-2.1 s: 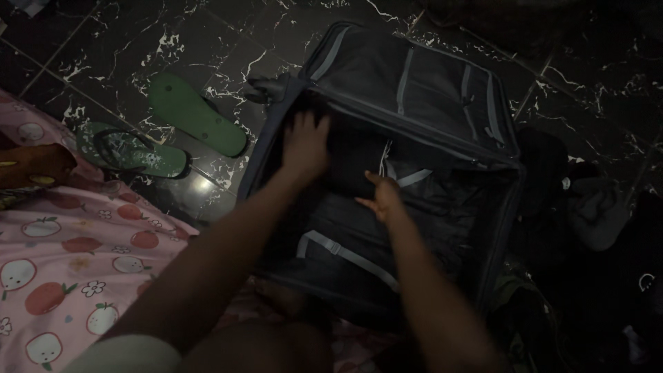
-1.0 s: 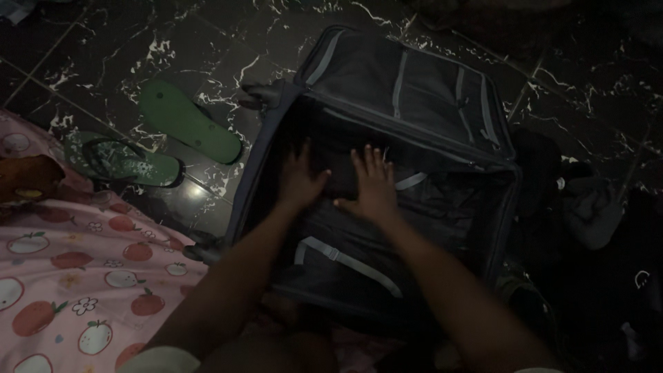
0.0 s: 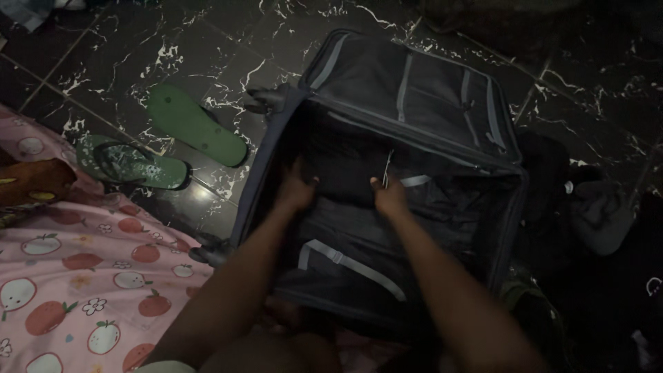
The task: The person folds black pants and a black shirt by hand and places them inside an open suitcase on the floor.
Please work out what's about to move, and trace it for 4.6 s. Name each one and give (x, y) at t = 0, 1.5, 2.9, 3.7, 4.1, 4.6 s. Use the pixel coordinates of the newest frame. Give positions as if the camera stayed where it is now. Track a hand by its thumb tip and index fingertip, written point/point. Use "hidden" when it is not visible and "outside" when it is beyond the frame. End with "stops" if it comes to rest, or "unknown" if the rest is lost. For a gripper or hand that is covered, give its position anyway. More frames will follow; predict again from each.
folded black shirt with white trim: (345, 171) (345, 172) (338, 151) stops
black pants with smiley logo: (639, 278) (639, 278) (639, 260) outside hidden outside
left hand: (320, 175)/(299, 147) (339, 211)/(334, 149) (323, 194)/(309, 147) outside outside unknown
right hand: (373, 176)/(380, 174) (348, 206)/(364, 162) (594, 278)/(624, 284) unknown

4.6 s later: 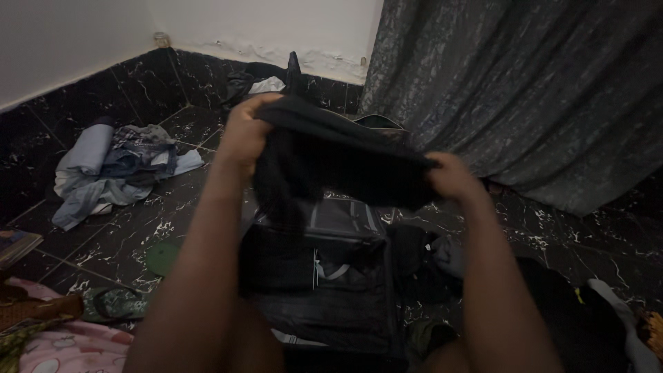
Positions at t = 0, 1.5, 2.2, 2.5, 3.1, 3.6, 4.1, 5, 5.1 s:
black pants with smiley logo: (331, 161) (338, 235) (370, 187) (348, 129) (328, 185) (331, 191) (324, 209) (306, 215) (310, 215)
left hand: (284, 114)/(289, 102) (364, 142)/(347, 135) (294, 91)/(290, 60) (248, 26)/outside (277, 90)/(264, 67) (266, 121)/(267, 115) (283, 154)/(284, 145) (282, 143)/(273, 132) (273, 138)/(262, 132)
right hand: (426, 175)/(415, 171) (372, 147)/(376, 118) (460, 103)/(448, 88) (542, 5)/outside (448, 98)/(423, 89) (438, 117)/(430, 108) (414, 137)/(404, 133) (394, 146)/(390, 142) (398, 147)/(389, 140)

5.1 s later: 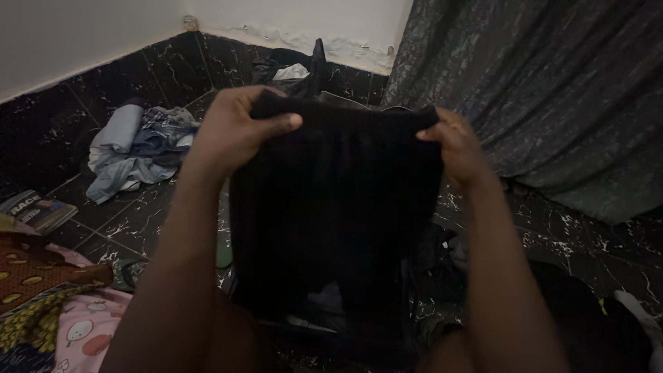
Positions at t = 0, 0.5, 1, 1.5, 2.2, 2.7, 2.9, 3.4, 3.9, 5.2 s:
black pants with smiley logo: (331, 202) (335, 199) (337, 202) (332, 203) (333, 186) (396, 159) (394, 154) (384, 159) (368, 182) (351, 206)
left hand: (297, 123)/(287, 117) (301, 124)/(292, 120) (330, 118)/(310, 112) (366, 134)/(347, 103) (336, 116)/(337, 62) unknown
right hand: (424, 136)/(414, 130) (427, 136)/(420, 119) (375, 131)/(381, 116) (378, 111)/(362, 112) (384, 130)/(382, 105) (448, 111)/(485, 59) (451, 108)/(511, 34) (443, 100)/(444, 55) (431, 100)/(425, 66) (413, 122)/(411, 105)

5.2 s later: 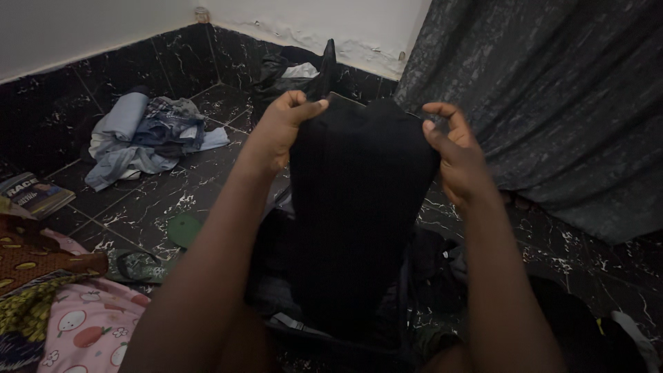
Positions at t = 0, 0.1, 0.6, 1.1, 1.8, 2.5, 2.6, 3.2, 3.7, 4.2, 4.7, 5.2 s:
black pants with smiley logo: (357, 207) (355, 207) (358, 199) (352, 202) (350, 202) (362, 194) (365, 185) (375, 180) (375, 187) (367, 191) (364, 181) (371, 186)
left hand: (324, 102)/(305, 104) (321, 103)/(304, 104) (322, 138)/(341, 105) (318, 145)/(319, 129) (330, 110)/(319, 122) (378, 142)/(386, 103) (352, 103)/(338, 87) (360, 135)/(331, 85) (362, 145)/(362, 125) (354, 150)/(355, 120) (349, 138)/(346, 118) (333, 142)/(335, 128)
right hand: (424, 126)/(423, 109) (424, 127)/(422, 111) (414, 150)/(421, 114) (416, 132)/(415, 136) (425, 121)/(430, 111) (407, 123)/(408, 115) (406, 121)/(410, 112) (437, 121)/(430, 102) (419, 139)/(428, 114) (409, 158)/(412, 135) (441, 139)/(442, 114) (421, 140)/(443, 113)

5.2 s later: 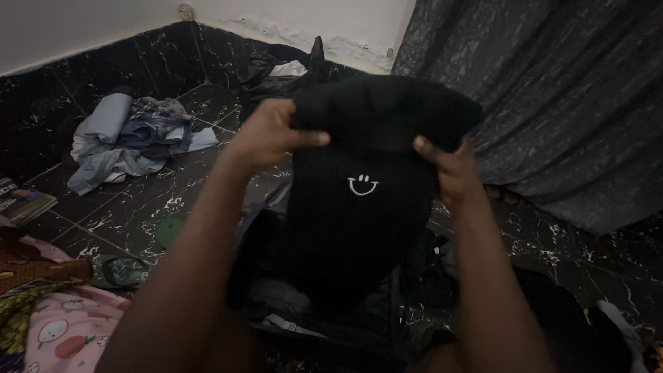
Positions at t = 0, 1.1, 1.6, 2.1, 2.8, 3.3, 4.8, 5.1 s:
black pants with smiley logo: (365, 186) (363, 197) (359, 192) (365, 189) (351, 200) (356, 200) (339, 216) (356, 197)
left hand: (327, 143)/(329, 129) (340, 136)/(352, 121) (339, 150)/(343, 136) (359, 148)/(359, 125) (336, 147)/(348, 132) (320, 137)/(314, 129) (336, 188)/(336, 154) (316, 135)/(309, 131)
right hand: (414, 141)/(436, 113) (446, 149)/(449, 136) (409, 145)/(420, 125) (400, 151)/(421, 116) (450, 134)/(409, 146) (412, 166)/(404, 147) (372, 189)/(365, 148) (400, 163)/(403, 124)

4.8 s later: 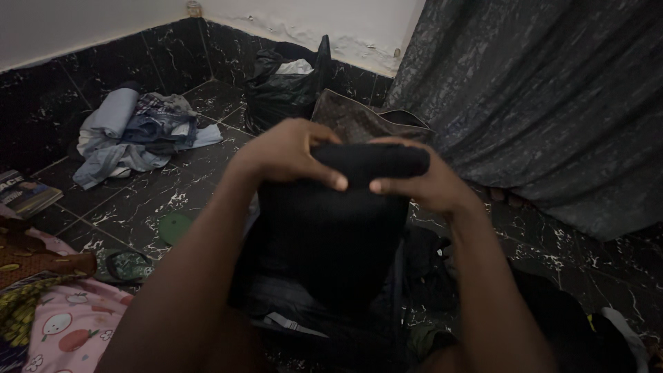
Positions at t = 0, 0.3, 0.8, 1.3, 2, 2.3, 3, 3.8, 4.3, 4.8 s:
black pants with smiley logo: (340, 218) (357, 199) (375, 180) (376, 173) (381, 202) (372, 187) (360, 171) (350, 171) (364, 174) (372, 182)
left hand: (337, 190)/(338, 155) (318, 136)/(311, 131) (323, 114)/(309, 135) (323, 121)/(310, 75) (361, 170)/(358, 136) (355, 147)/(350, 123) (334, 132)/(323, 108) (324, 121)/(327, 105) (339, 136)/(337, 112) (344, 157)/(336, 112)
right hand: (373, 191)/(367, 149) (402, 165)/(405, 125) (426, 155)/(434, 116) (432, 154)/(439, 117) (446, 138)/(442, 121) (432, 142)/(436, 135) (456, 131)/(441, 120) (449, 134)/(451, 123) (464, 131)/(449, 116) (419, 155)/(438, 141)

